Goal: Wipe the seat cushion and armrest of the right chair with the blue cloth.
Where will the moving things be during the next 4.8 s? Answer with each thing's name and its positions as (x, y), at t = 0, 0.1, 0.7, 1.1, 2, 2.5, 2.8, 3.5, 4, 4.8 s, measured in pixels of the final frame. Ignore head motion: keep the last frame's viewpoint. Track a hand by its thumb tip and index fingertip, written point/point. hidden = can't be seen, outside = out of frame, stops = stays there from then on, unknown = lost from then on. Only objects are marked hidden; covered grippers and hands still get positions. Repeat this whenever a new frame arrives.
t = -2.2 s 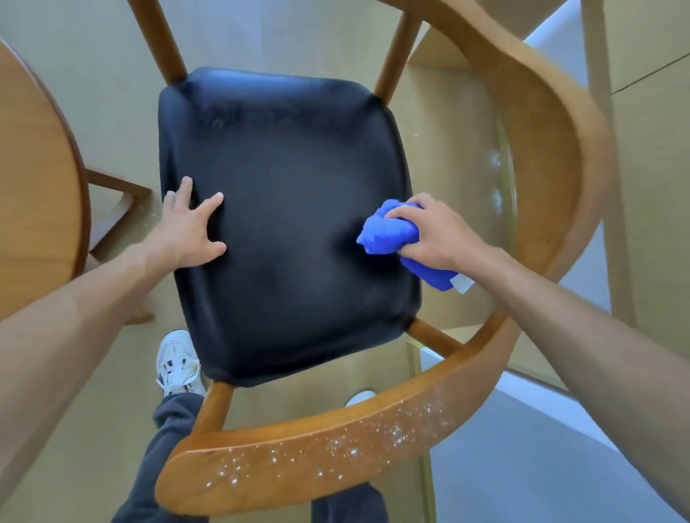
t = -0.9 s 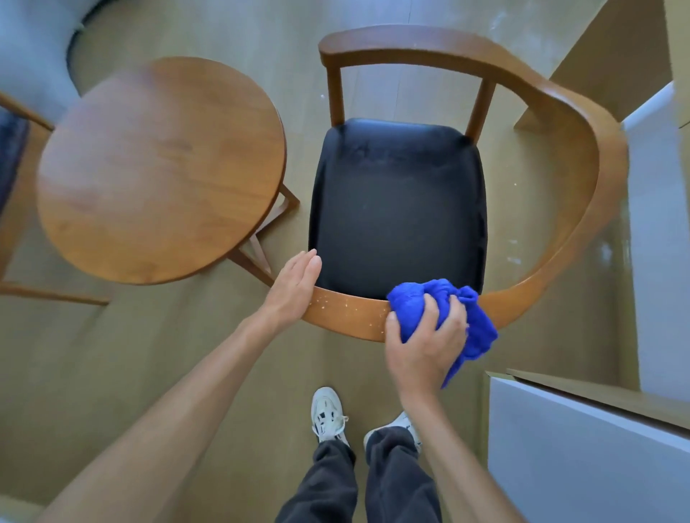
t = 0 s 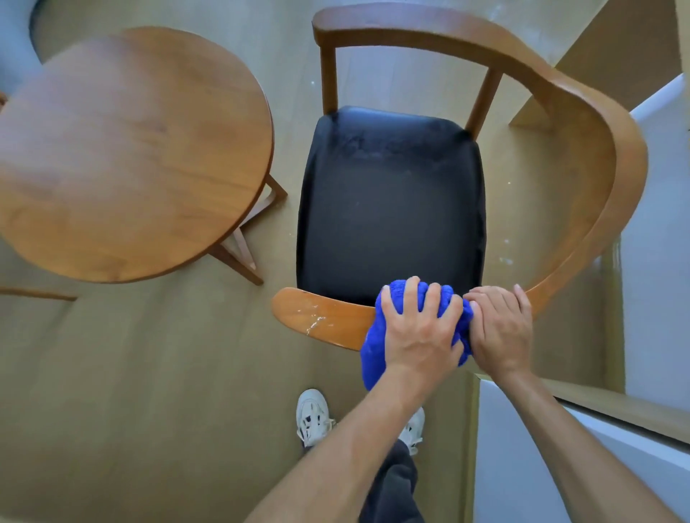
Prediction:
blue cloth: (410, 321) (405, 320) (369, 319) (260, 303) (316, 306) (424, 329) (422, 321) (425, 328) (438, 328) (496, 283)
left hand: (442, 341)/(440, 312) (431, 335)/(430, 306) (394, 323)/(399, 303) (275, 280)/(274, 256) (340, 289)/(340, 266) (378, 269)/(378, 246) (332, 292)/(330, 276) (416, 292)/(404, 268) (409, 317)/(416, 277) (428, 242)/(508, 252)
right hand: (481, 300)/(471, 302) (482, 300)/(471, 303) (479, 301)/(472, 307) (480, 301)/(473, 308) (479, 302)/(471, 306) (466, 288)/(473, 267) (388, 307)/(431, 271) (435, 298)/(456, 253) (482, 312)/(487, 302) (548, 272)/(578, 244)

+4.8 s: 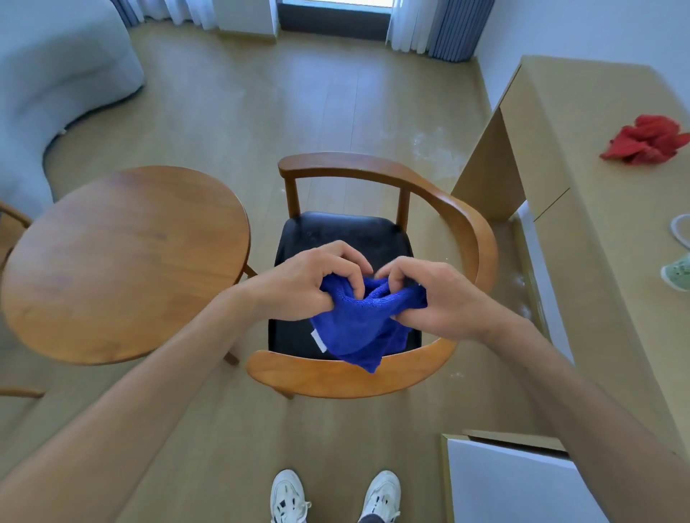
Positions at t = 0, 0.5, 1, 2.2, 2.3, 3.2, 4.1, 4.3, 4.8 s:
blue cloth: (364, 319) (359, 280) (364, 247) (391, 323) (375, 345) (439, 338) (427, 345) (345, 366) (440, 339)
left hand: (333, 302)/(360, 302) (307, 260)/(336, 248) (320, 207)/(356, 226) (324, 316)/(320, 297) (317, 341)/(313, 325) (300, 347)/(295, 343) (297, 347)/(295, 342) (299, 346)/(295, 344) (312, 348)/(306, 332)
right hand: (394, 313)/(395, 297) (410, 280)/(407, 270) (392, 240)/(386, 226) (391, 325)/(403, 280) (368, 364)/(385, 313) (434, 347)/(435, 324) (412, 347)/(420, 331) (321, 368)/(328, 349) (432, 346)/(439, 325)

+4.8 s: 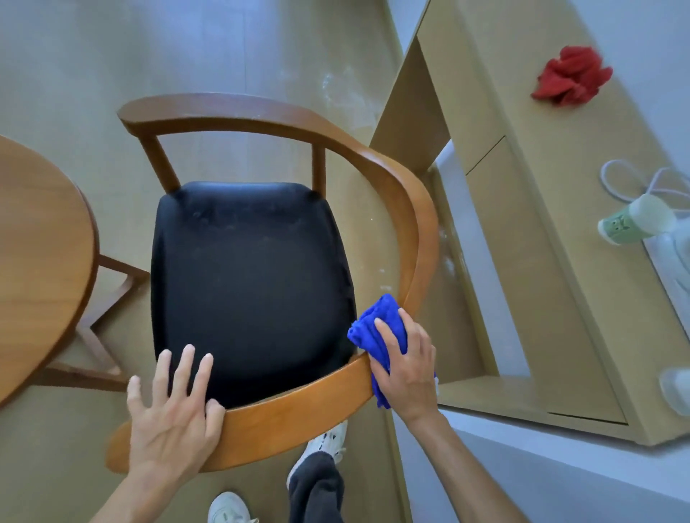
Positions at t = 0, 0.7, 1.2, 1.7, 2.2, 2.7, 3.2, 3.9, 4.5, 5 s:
blue cloth: (383, 342) (397, 182) (416, 220) (307, 114) (230, 96) (208, 100) (188, 102) (133, 104) (251, 106) (178, 98)
left hand: (212, 397)/(203, 368) (373, 267)/(357, 252) (294, 188)/(286, 174) (212, 139)/(211, 120) (271, 101)/(249, 80) (231, 111)/(231, 101) (215, 104)/(210, 98) (155, 103)/(149, 97) (270, 113)/(270, 106) (204, 101)/(196, 92)
right hand: (375, 352)/(380, 324) (392, 161)/(401, 135) (398, 231)/(430, 184) (289, 103)/(307, 91) (313, 98)/(314, 109) (312, 107)/(319, 132) (313, 110)/(320, 133) (314, 112)/(321, 134) (320, 109)/(322, 124) (383, 147)/(386, 174)

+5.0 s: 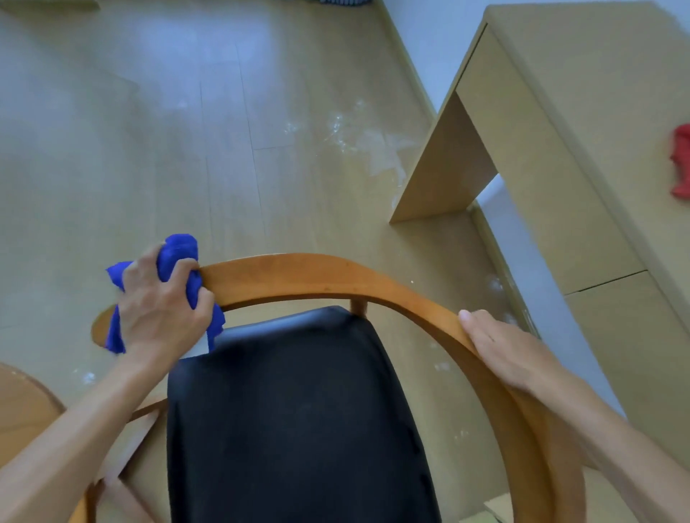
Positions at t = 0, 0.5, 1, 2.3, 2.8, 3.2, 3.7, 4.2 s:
blue cloth: (167, 293) (433, 313) (142, 301) (288, 473) (318, 454) (314, 412) (296, 437) (293, 358)
left hand: (202, 288)/(190, 269) (457, 333)/(453, 315) (179, 298)/(162, 284) (288, 458)/(317, 384) (285, 466)/(295, 440) (242, 432)/(247, 415) (219, 469)/(210, 438) (223, 474)/(215, 429)
right hand: (459, 309)/(463, 333) (501, 294)/(473, 310) (487, 298)/(479, 336) (335, 441)/(323, 394) (332, 380)/(348, 376) (292, 420)/(336, 384) (322, 462)/(288, 449) (280, 350)/(300, 325)

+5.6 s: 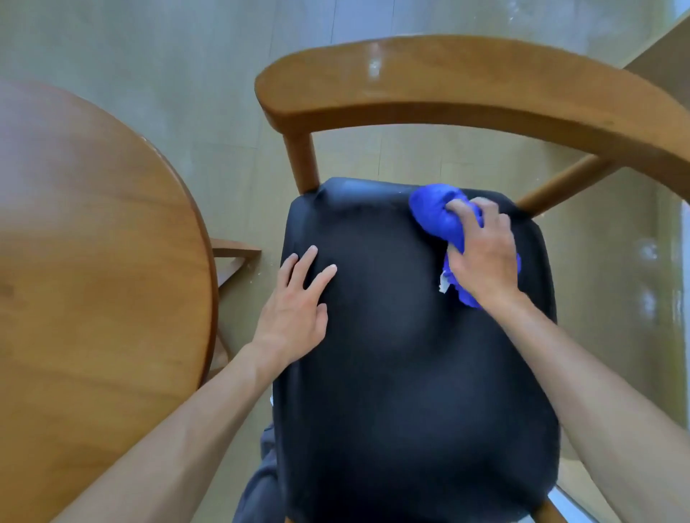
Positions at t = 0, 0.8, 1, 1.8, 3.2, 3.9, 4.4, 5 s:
blue cloth: (458, 237) (430, 202) (344, 212) (353, 308) (516, 293) (561, 425) (532, 277) (541, 332)
left hand: (320, 301)/(330, 263) (304, 302)/(328, 259) (305, 300)/(327, 259) (295, 338)/(294, 300) (325, 382)/(325, 307) (321, 393)/(319, 308) (312, 397)/(316, 315) (328, 386)/(323, 305)
right hand: (460, 245)/(450, 208) (422, 192)/(432, 152) (340, 214)/(332, 175) (369, 328)/(339, 297) (508, 309)/(527, 272) (566, 425)/(590, 402) (538, 275)/(555, 243) (551, 321)/(581, 306)

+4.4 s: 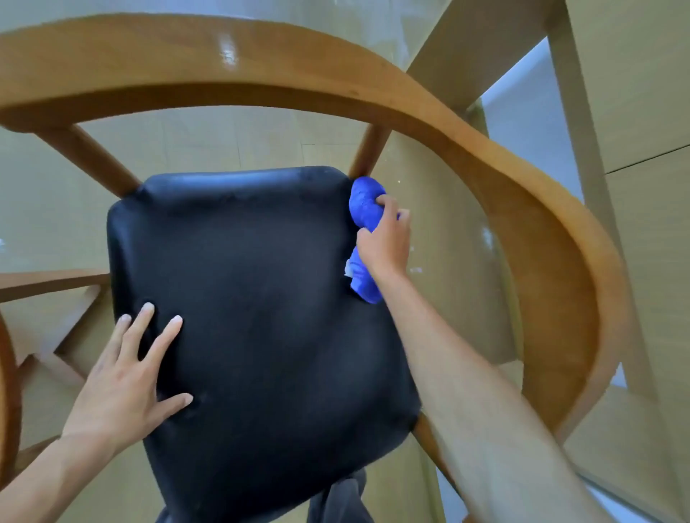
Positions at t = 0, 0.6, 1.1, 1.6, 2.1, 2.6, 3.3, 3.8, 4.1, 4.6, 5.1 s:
blue cloth: (367, 237) (385, 282) (297, 417) (312, 321) outside (353, 451) (238, 517) (283, 511) (285, 482) (377, 416) (297, 370)
left hand: (185, 410)/(170, 326) (198, 393)/(171, 314) (195, 393)/(171, 312) (172, 409)/(163, 360) (190, 423)/(168, 365) (192, 445)/(173, 377) stops
right hand: (369, 234)/(377, 204) (389, 271)/(409, 253) (331, 434)/(284, 425) (315, 337)/(300, 304) outside (369, 468)/(350, 497) outside outside (295, 482)/(265, 503) (399, 419)/(372, 450) (300, 402)/(278, 368)

